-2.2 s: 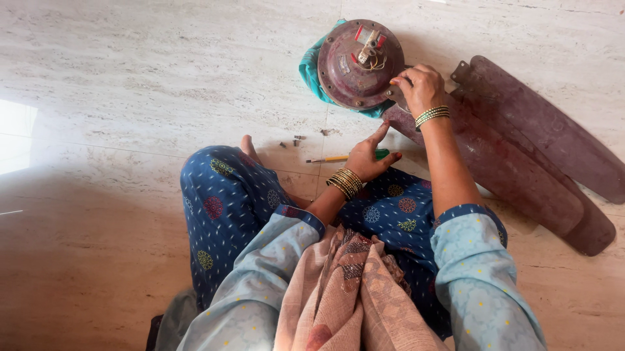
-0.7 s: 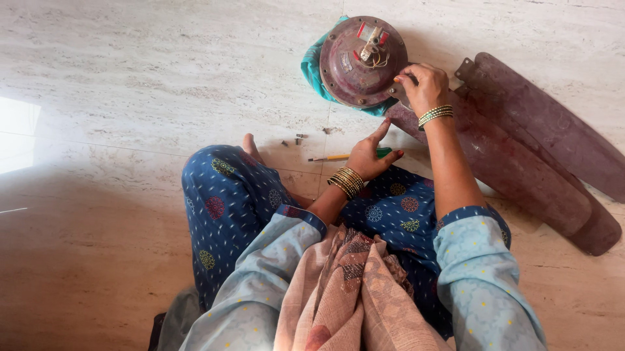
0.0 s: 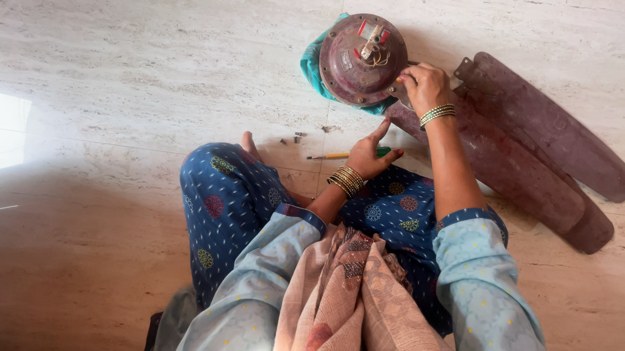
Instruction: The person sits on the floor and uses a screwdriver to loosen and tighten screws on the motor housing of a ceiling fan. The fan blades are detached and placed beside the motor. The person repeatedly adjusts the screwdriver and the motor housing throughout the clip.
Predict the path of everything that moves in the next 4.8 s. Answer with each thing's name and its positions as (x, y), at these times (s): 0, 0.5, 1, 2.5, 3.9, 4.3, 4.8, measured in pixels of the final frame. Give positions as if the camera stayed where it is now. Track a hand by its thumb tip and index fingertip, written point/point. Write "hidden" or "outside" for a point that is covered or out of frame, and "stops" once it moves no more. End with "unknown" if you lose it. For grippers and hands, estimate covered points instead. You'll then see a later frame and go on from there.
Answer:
green and yellow screwdriver: (347, 155) (347, 155) (363, 153) (404, 109) (452, 76) stops
left hand: (401, 153)/(387, 117) (399, 153)/(384, 119) (380, 151)/(371, 125) (384, 123)/(374, 100) (391, 142)/(373, 113) stops
right hand: (401, 76)/(404, 74) (403, 78)/(407, 75) (401, 79)/(408, 74) (413, 99)/(426, 85) (468, 70)/(495, 60) (464, 69)/(492, 59) (470, 68)/(493, 45)

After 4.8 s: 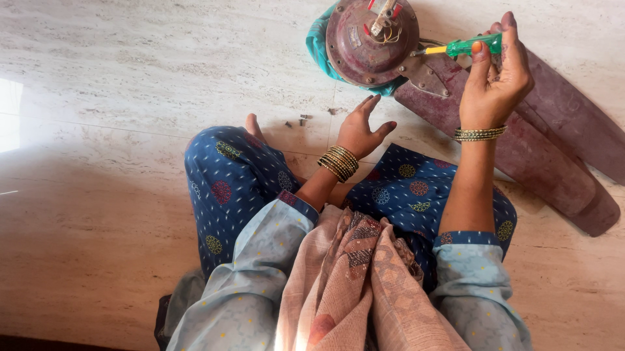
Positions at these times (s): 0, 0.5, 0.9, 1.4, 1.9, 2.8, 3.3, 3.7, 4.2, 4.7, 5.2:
green and yellow screwdriver: (459, 48) (451, 40) (454, 31) (454, 24) (452, 25) (454, 28) stops
left hand: (395, 125)/(377, 95) (399, 99)/(390, 76) (453, 32)/outside (464, 25)/(459, 7) (466, 28)/(463, 6) (463, 35)/(461, 5) (464, 37)/(463, 6) (461, 35)/(461, 7) (463, 36)/(469, 6) (462, 39)/(466, 10) (462, 38)/(468, 5)
right hand: (482, 42)/(510, 14) (472, 27)/(490, 2) (476, 18)/outside (477, 10)/outside (471, 14)/(487, 1) (470, 19)/(489, 8) (471, 24)/(491, 7) (473, 25)/(490, 8) (473, 28)/(485, 10) (469, 27)/(486, 11) (472, 24)/(487, 4)

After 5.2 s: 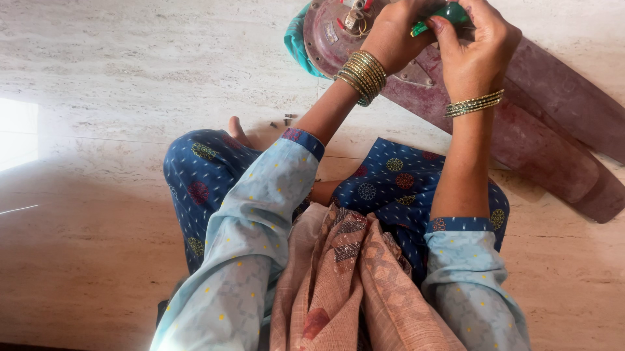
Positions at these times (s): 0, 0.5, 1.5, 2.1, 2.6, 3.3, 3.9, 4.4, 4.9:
left hand: (439, 31)/outside (439, 30)/outside (437, 30)/outside (437, 30)/(429, 4) (440, 31)/(432, 9) (440, 29)/(432, 7) (440, 31)/(435, 9) (440, 31)/(434, 8) (434, 37)/(427, 11)
right hand: (438, 17)/outside (438, 14)/outside (432, 14)/(450, 2) (430, 18)/(447, 8) (434, 18)/outside (436, 16)/outside (435, 18)/(452, 0) (441, 22)/outside (428, 19)/(433, 8)

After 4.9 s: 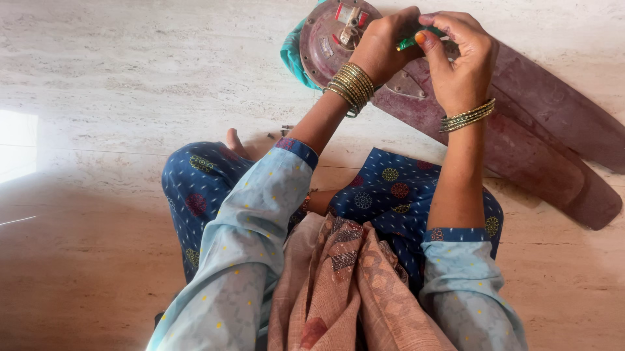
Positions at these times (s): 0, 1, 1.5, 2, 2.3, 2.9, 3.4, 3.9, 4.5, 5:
left hand: (426, 48)/(419, 23) (426, 43)/(422, 21) (425, 45)/(412, 24) (420, 47)/(421, 30) (420, 43)/(420, 26) (374, 112)/(368, 106) (387, 128)/(372, 100) stops
right hand: (420, 31)/(425, 21) (420, 25)/(434, 10) (417, 32)/(429, 15) (418, 28)/(428, 15) (413, 35)/(427, 13) (415, 29)/(426, 7) (422, 18)/outside (421, 20)/(437, 12) (413, 23)/(429, 10) (423, 29)/outside

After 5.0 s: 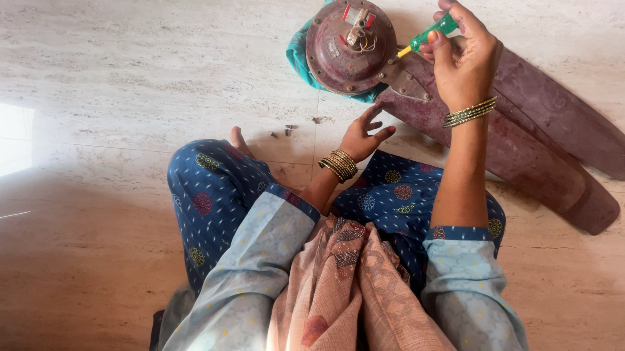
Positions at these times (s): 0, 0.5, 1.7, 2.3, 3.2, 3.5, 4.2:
green and yellow screwdriver: (420, 40) (419, 44) (421, 37) (424, 34) (421, 35) (424, 39) (399, 62)
left hand: (393, 131)/(379, 103) (383, 115)/(373, 97) (427, 43)/(426, 27) (430, 44)/(434, 27) (427, 46)/(431, 27) (432, 50)/(437, 30) (379, 86)/(365, 49)
right hand: (434, 33)/(442, 4) (429, 28)/(442, 12) (426, 36)/(440, 10) (429, 32)/(444, 16) (423, 31)/(438, 14) (431, 38)/(447, 15) (428, 46)/(434, 34)

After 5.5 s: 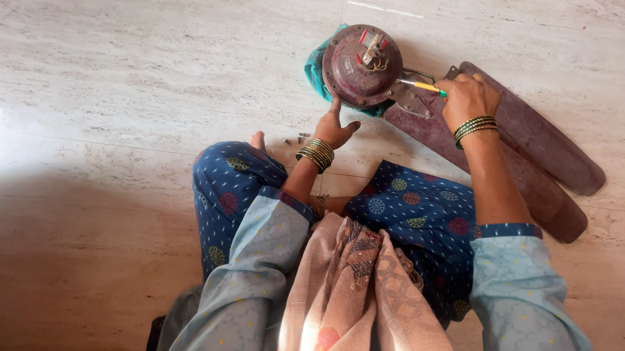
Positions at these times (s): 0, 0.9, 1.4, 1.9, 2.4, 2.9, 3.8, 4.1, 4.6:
green and yellow screwdriver: (434, 89) (436, 77) (437, 76) (439, 73) (437, 75) (424, 74) (425, 81) (426, 81) (446, 71)
right hand: (452, 96)/(438, 89) (444, 77)/(444, 80) (446, 77)/(445, 81) (444, 77)/(447, 80) (444, 76)/(444, 78) (437, 71)/(439, 75) (435, 86)/(440, 82) (426, 76)/(442, 92) (444, 73)/(451, 65)

